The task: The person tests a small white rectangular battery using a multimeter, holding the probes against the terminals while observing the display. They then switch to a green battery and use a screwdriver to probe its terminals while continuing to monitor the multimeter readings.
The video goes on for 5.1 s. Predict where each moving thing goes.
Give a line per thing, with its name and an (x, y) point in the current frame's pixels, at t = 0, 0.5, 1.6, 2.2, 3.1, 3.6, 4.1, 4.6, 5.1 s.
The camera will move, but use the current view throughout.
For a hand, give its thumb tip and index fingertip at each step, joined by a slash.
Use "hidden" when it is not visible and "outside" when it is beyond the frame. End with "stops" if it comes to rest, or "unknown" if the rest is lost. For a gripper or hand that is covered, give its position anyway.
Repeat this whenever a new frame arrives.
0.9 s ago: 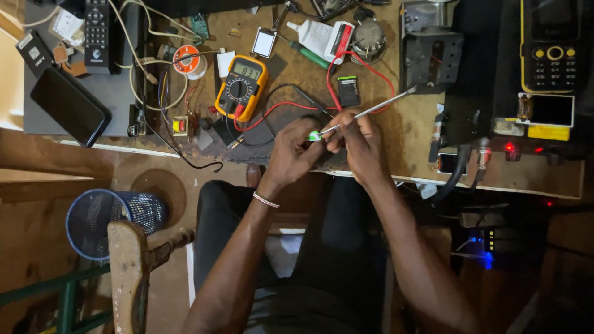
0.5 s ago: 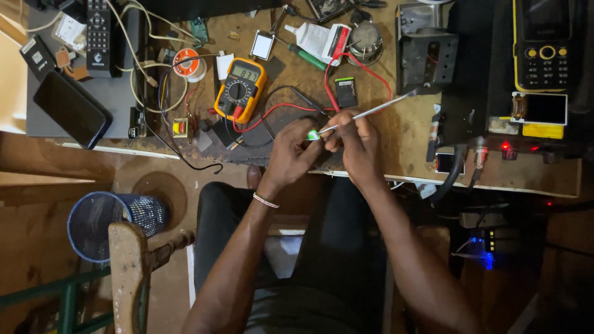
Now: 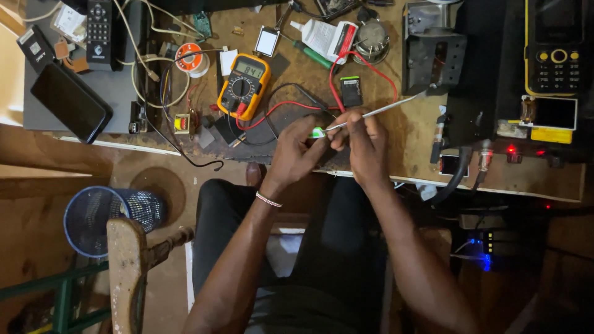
thin metal screwdriver-like pry tool: (375, 112) (367, 112) (368, 110) (366, 133) (351, 146) (358, 135) (354, 142) (351, 143) (346, 147)
small green battery: (318, 133) (317, 137) (312, 133) (303, 126) stops
left hand: (325, 137)/(324, 131) (326, 142)/(323, 138) (326, 128)/(325, 140) (296, 112)/(309, 126) (298, 113)/(312, 124) (306, 121)/(311, 129) (292, 114)/(308, 120) (294, 116)/(308, 120) (293, 112)/(305, 116)
right hand: (353, 114)/(338, 121) (351, 112)/(338, 122) (350, 115)/(337, 121) (337, 128)/(330, 123) (320, 137)/(316, 127) (329, 131)/(319, 130) (325, 135)/(316, 130) (324, 138)/(316, 130) (321, 139)/(315, 131)

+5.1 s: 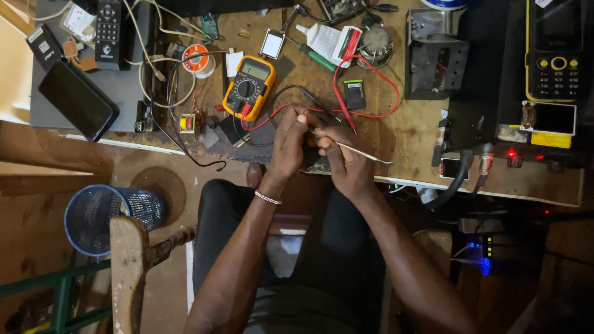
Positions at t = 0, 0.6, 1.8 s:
thin metal screwdriver-like pry tool: (350, 148) (344, 156) (339, 161)
left hand: (298, 113)/(309, 117) (308, 117)/(315, 127) (314, 115)/(321, 116)
right hand: (325, 140)/(319, 132) (315, 137)/(312, 130) (310, 141)/(310, 132)

